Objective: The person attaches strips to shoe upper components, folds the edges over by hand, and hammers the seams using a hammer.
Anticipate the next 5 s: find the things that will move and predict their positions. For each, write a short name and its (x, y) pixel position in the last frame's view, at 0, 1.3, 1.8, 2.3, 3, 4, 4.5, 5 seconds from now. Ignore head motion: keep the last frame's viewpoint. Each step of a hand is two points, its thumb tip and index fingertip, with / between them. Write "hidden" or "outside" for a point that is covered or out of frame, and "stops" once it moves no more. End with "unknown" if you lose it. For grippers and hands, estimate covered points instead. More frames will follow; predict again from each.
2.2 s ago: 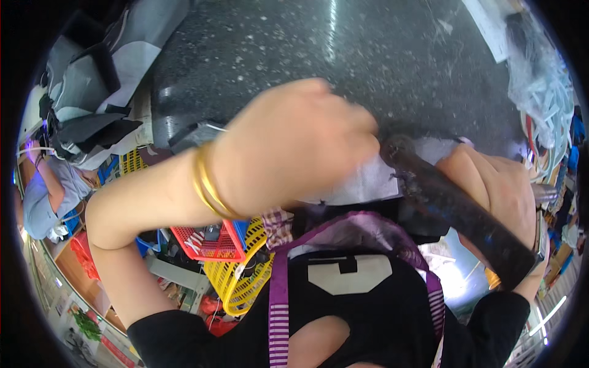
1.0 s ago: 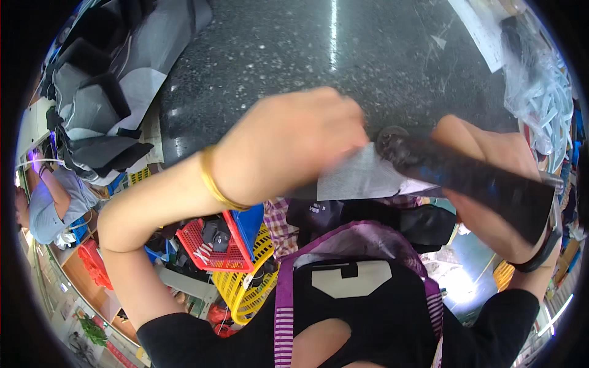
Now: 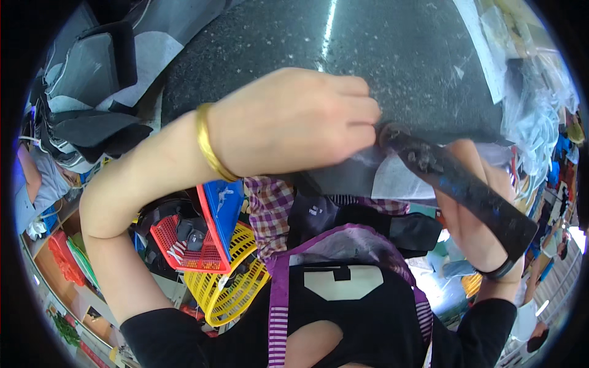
wooden-handled cobbler's hammer: (460, 184) (444, 42) (431, 37) stops
grey and black shoe upper: (400, 177) (408, 152) (387, 143) (388, 110) (414, 114) (378, 126) (385, 131) (383, 132)
light blue strip: hidden hidden hidden hidden (411, 188) (385, 147) (397, 141) (395, 144)
left hand: (335, 144)/(355, 131) (372, 178)/(394, 166) (336, 173)/(368, 158) (355, 167)/(380, 152) (397, 167)/(409, 129) (348, 190)/(352, 137) (357, 196)/(365, 140) (354, 185)/(385, 161)
right hand: (439, 179)/(438, 161) (415, 34)/(406, 21) (451, 177)/(455, 138) (538, 107)/(540, 113) (422, 192)/(389, 168) (369, 134)/(368, 130) (421, 153)/(432, 157) (410, 166)/(426, 159)

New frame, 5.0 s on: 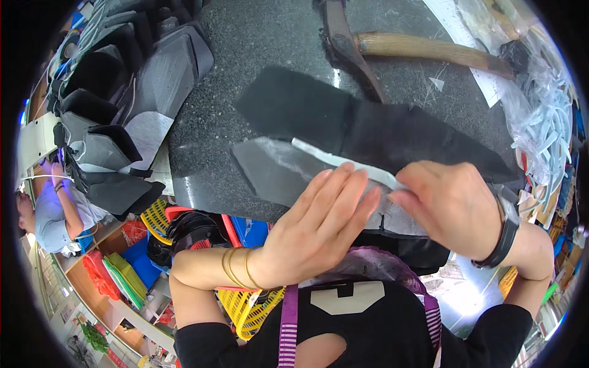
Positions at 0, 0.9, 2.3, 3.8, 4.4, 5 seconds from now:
grey and black shoe upper: (368, 166) (373, 176) (366, 175) (356, 195) (363, 202) (359, 206)
light blue strip: (382, 177) (377, 186) (372, 180) (338, 180) (307, 195) (337, 203)
left hand: (345, 218)/(373, 194) (345, 223)/(362, 196) (394, 235)/(412, 210) (438, 240)/(445, 232) (430, 232)/(434, 241) (439, 264)/(446, 265)
right hand: (396, 199)/(414, 189) (413, 225)/(428, 221) (466, 197)/(468, 190) (453, 231)/(453, 215) (471, 193)/(469, 172) (464, 236)/(465, 203)

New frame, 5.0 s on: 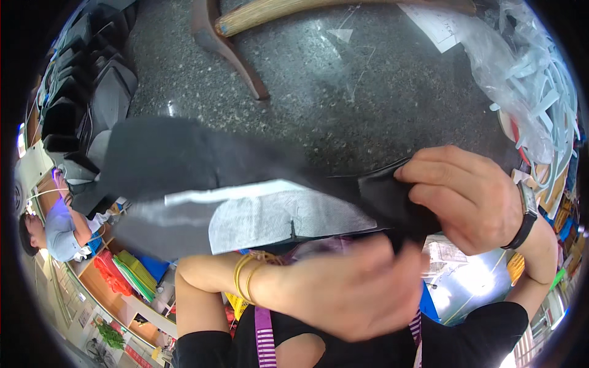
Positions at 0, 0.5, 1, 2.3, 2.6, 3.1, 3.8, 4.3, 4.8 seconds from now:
grey and black shoe upper: (271, 193) (269, 181) (259, 158) (249, 206) (256, 207) (266, 206) (275, 231) (254, 260) hidden
light blue strip: (253, 190) (272, 181) (242, 152) hidden hidden hidden hidden hidden hidden
left hand: (390, 264)/(398, 266) (359, 234)/(372, 211) (255, 226)/(272, 195) (197, 184)/(187, 159) (204, 211)/(205, 195) (228, 251)/(228, 215) (264, 262)/(275, 245) outside outside
right hand: (426, 231)/(423, 189) (420, 194)/(430, 174) (403, 233)/(395, 218) (292, 227)/(280, 222) (292, 234)/(287, 237) (298, 243)/(283, 227) (402, 228)/(383, 203) (258, 57)/(218, 37) unknown

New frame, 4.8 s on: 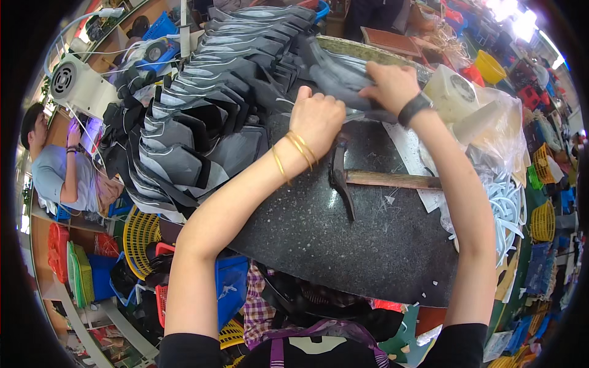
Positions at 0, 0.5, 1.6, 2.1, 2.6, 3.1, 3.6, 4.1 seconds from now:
wooden-handled cobbler's hammer: (373, 179) (372, 190) (527, 183) (567, 167) (568, 162) (569, 156) (534, 114) (561, 127)
grey shoe upper with black tab: (318, 109) (304, 301) (349, 276) (320, 273) stops
small stack of grey shoe uppers: (345, 78) (367, 95) stops
clear plastic bag of black strips: (453, 189) (453, 189) (457, 248) (487, 201) (483, 203) (514, 247) stops
short black strip: hidden hidden hidden hidden hidden (545, 166) (550, 100) (497, 121)
left hand: (337, 127)/(336, 115) (297, 307)/(311, 283) (362, 269)/(392, 239) (477, 187)/(480, 179) (463, 180)/(464, 177) (538, 203)/(549, 150) (533, 72)/(527, 80) (521, 140)/(469, 184)
right hand: (366, 90)/(376, 74) (360, 185)/(339, 163) (533, 162)/(531, 149) unknown

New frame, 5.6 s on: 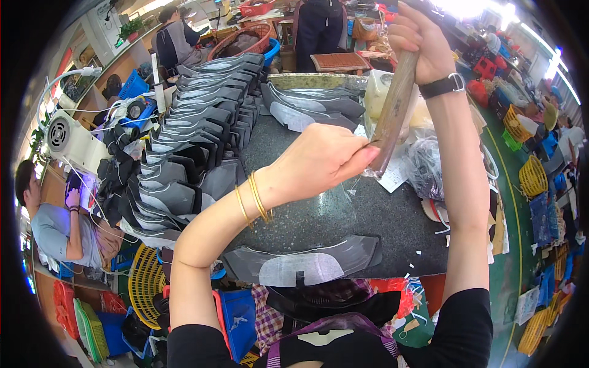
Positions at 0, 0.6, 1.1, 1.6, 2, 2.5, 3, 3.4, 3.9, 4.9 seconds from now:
wooden-handled cobbler's hammer: (403, 78) (399, 79) (397, 86) (396, 85) (391, 79) (384, 86) (376, 80) (388, 96) (445, 160) (412, 265)
grey shoe upper with black tab: (300, 267) (300, 267) (300, 267) (300, 267) (300, 267) (300, 267) (300, 267) (300, 267) (300, 267) (315, 276)
short black strip: (373, 144) (351, 164) (316, 158) (337, 150) (341, 142) (336, 161) (320, 168) hidden hidden hidden
left hand: (370, 158)/(351, 158) (372, 172)/(339, 141) (356, 162)/(339, 160) (361, 153)/(348, 156) (366, 160)/(340, 137) (344, 184)/(330, 172) (337, 182)/(317, 173) (280, 243)/(281, 239) (229, 303)/(227, 280) (350, 249)/(354, 239)
right hand: (404, 8)/(417, 25) (421, 13)/(428, 31) (414, 20)/(422, 38) (410, 25)/(419, 43) (406, 21)/(415, 37) (382, 20)/(392, 30) (380, 14)/(391, 27) (387, 28)/(400, 43) (431, 122)/(432, 138) (394, 273)/(393, 260)

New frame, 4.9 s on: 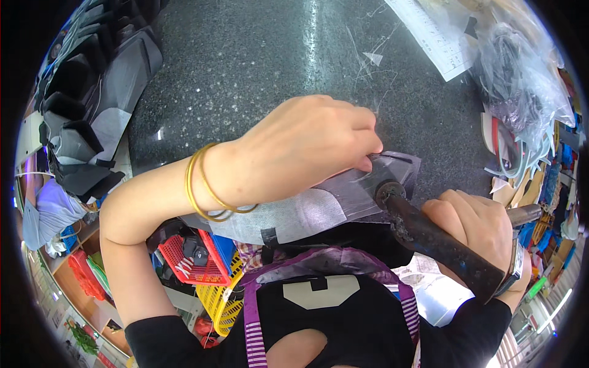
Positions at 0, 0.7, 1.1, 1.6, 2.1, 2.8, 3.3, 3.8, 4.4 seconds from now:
wooden-handled cobbler's hammer: (456, 239) (463, 205) (456, 191) (441, 196) (388, 248) (462, 169) (403, 194) (346, 217) (354, 177)
grey shoe upper with black tab: (294, 207) (307, 211) (293, 211) (292, 211) (293, 211) (355, 182) (327, 197) (297, 196) (307, 196)
left hand: (358, 164)/(367, 147) (330, 186)/(351, 167) (302, 197)/(329, 175) (277, 207)/(306, 195) (275, 202)/(291, 190) (304, 179)/(311, 167) (264, 182)/(274, 173) (243, 164)/(248, 152) (231, 192)/(245, 168)
right hand: (425, 234)/(430, 217) (433, 195)/(433, 175) (429, 185)/(427, 168) (402, 203)/(402, 189) (390, 222)/(374, 204) (419, 175)/(416, 156) (362, 200)/(359, 183) (325, 204)/(312, 186) (319, 175)/(309, 161)

